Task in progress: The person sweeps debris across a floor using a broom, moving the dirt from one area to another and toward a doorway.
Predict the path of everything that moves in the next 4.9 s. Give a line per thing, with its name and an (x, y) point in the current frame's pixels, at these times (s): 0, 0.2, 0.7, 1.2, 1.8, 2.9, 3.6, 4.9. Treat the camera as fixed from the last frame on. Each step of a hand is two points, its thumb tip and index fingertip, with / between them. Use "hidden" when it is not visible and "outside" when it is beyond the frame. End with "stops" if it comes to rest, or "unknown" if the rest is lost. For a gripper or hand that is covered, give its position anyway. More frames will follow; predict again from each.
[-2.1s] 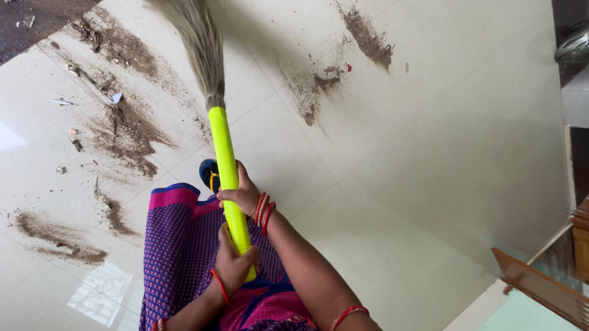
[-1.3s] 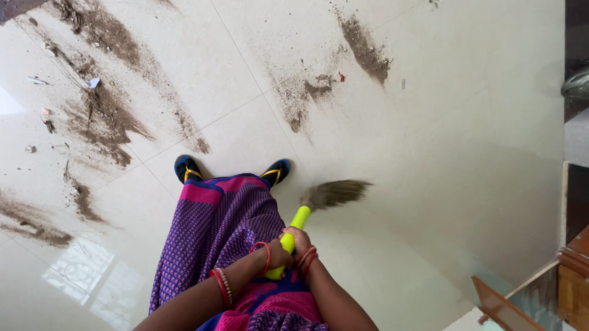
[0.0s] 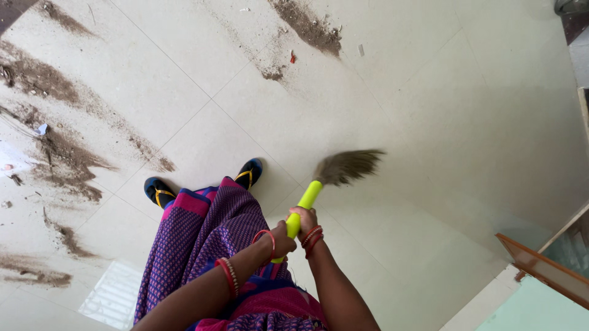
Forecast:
grass broom with neon yellow-green handle: (316, 186) (275, 159) (241, 73) (396, 129) (261, 13) (445, 59) outside (469, 22)
left hand: (291, 247)/(281, 226) (257, 250)/(244, 224) (287, 224)/(267, 196) (361, 192)/(357, 180) (272, 101)/(262, 98) (404, 122)/(395, 117) (358, 53)/(339, 46) (460, 49)/(432, 39)
right hand: (294, 203)/(297, 205) (249, 203)/(263, 190) (246, 170)/(260, 127) (364, 156)/(374, 155) (243, 79)/(256, 63) (401, 93)/(414, 94) (313, 30)/(320, 15) (440, 40)/(436, 49)

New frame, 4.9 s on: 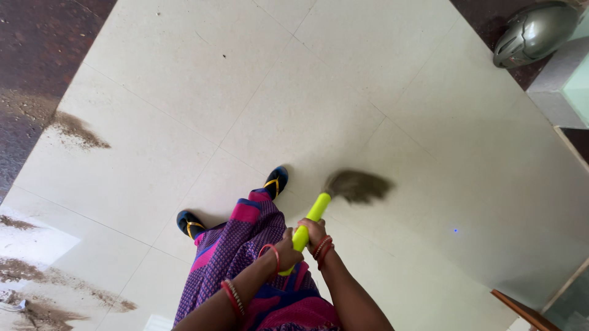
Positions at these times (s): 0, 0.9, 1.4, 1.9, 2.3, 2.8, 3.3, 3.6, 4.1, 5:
grass broom with neon yellow-green handle: (325, 198) (390, 117) (375, 166) outside outside (457, 50) outside outside outside outside
left hand: (298, 257)/(285, 230) (331, 226)/(327, 194) (351, 193)/(346, 193) (324, 91)/(302, 78) (368, 78)/(352, 46) (448, 53)/(432, 62) outside outside outside (335, 19)/(315, 23)
right hand: (300, 219)/(305, 218) (338, 170)/(364, 158) (357, 165)/(353, 171) (289, 54)/(304, 34) (366, 20)/(383, 9) (434, 48)/(426, 52) outside outside outside (296, 2)/outside

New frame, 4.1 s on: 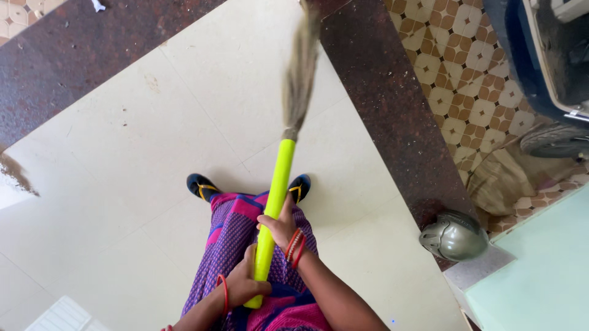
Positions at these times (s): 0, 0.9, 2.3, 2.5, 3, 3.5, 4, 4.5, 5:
grass broom with neon yellow-green handle: (288, 143) (207, 151) (86, 178) outside outside (96, 8) outside (22, 155) outside
left hand: (266, 285)/(254, 245) (203, 251)/(202, 231) (43, 267)/(40, 237) outside (86, 150)/(93, 131) (109, 92)/(117, 94) (13, 10)/outside outside/(70, 28) outside
right hand: (259, 218)/(276, 191) (199, 202)/(213, 188) (102, 215)/(104, 215) (27, 174)/(48, 163) (67, 87)/(83, 52) (124, 76)/(135, 68) outside (91, 108)/(96, 119) outside

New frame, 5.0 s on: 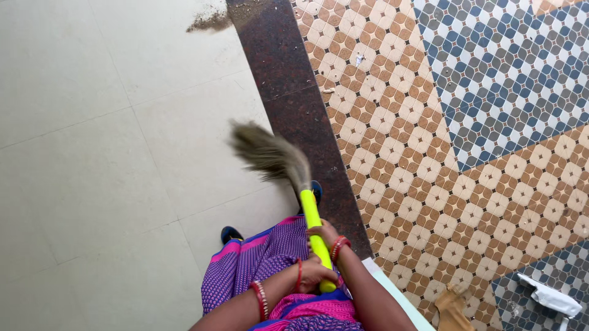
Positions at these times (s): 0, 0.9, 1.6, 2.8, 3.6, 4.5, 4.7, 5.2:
grass broom with neon yellow-green handle: (306, 193) (231, 159) (350, 117) (304, 34) (201, 35) outside outside outside
left hand: (340, 278)/(336, 264) (324, 231)/(287, 212) (377, 192)/(368, 181) (316, 103)/(317, 101) (289, 45)/(272, 55) outside outside outside
right hand: (308, 230)/(310, 225) (272, 215)/(273, 187) (348, 154)/(349, 157) (303, 84)/(308, 89) (248, 65)/(249, 64) outside outside outside

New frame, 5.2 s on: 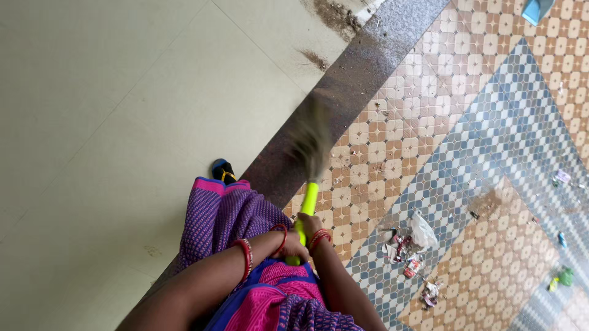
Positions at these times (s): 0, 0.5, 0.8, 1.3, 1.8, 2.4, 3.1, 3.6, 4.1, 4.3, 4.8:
grass broom with neon yellow-green handle: (312, 186) (337, 110) (235, 71) (338, 134) (384, 96) (318, 85) (432, 54) outside outside outside (457, 53)
left hand: (306, 260)/(308, 252) (310, 224)/(297, 184) (301, 194)/(291, 174) (330, 206)/(329, 201) (344, 191)/(330, 167) (339, 168)/(317, 144) (387, 138)/(379, 107) (327, 10)/outside (345, 38)/(318, 13) (370, 39)/(345, 16) (441, 83)/(427, 73)
right hand: (298, 211)/(297, 216) (304, 167)/(319, 159) (252, 149)/(262, 124) (316, 162)/(321, 165) (348, 141)/(359, 140) (310, 129)/(315, 127) (387, 97)/(400, 98) outside (318, 11)/(326, 16) (343, 23)/(350, 30) (420, 78)/(423, 86)

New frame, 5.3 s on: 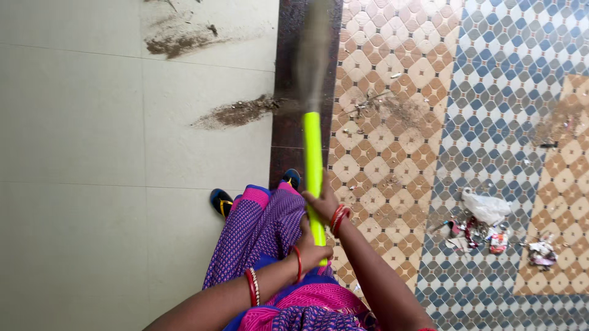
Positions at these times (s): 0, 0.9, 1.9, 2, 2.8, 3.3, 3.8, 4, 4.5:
grass broom with neon yellow-green handle: (311, 118) (329, 170) (137, 77) (103, 91) (247, 56) (375, 35) outside outside (142, 26)
left hand: (330, 251)/(308, 211) (322, 268)/(325, 257) (246, 181)/(213, 157) (217, 165)/(189, 146) (253, 148)/(233, 116) (323, 118)/(318, 90) (289, 66)/(251, 49) (231, 47)/(201, 31) (220, 59)/(208, 67)
right hand: (305, 190)/(330, 165) (310, 213)/(322, 208) (192, 154)/(197, 120) (162, 155)/(164, 123) (245, 111)/(258, 105) (338, 77)/(354, 81) (247, 35)/(263, 4) (170, 32)/outside (182, 67)/(192, 54)

